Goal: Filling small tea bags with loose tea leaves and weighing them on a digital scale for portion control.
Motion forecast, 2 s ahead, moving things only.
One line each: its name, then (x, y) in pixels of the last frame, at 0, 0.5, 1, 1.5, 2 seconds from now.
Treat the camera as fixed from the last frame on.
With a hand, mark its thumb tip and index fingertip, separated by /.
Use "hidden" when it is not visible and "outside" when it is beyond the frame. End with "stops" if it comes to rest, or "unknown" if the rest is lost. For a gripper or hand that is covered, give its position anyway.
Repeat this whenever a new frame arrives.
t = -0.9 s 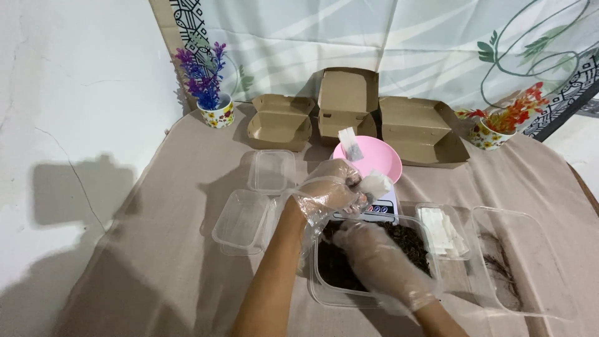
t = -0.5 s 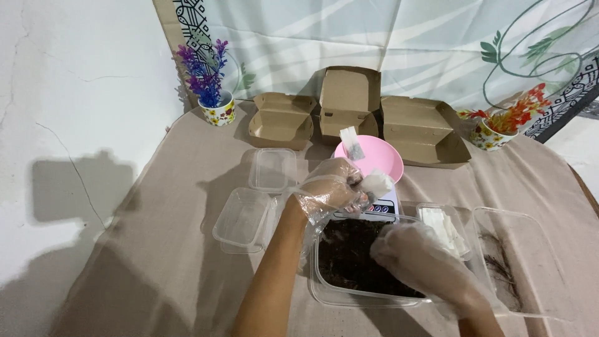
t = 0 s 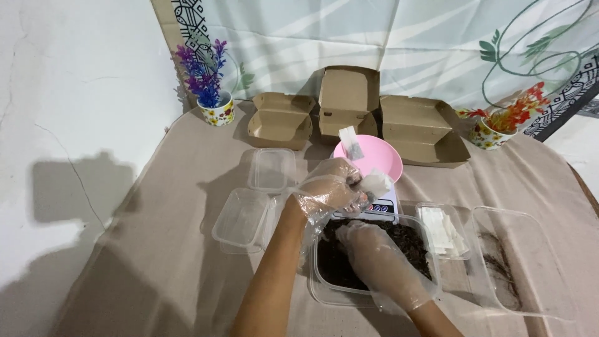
right hand: (363, 243)/(362, 238) (348, 248)/(337, 240) (383, 250)/(375, 250) (363, 254)/(346, 252) (395, 247)/(372, 248)

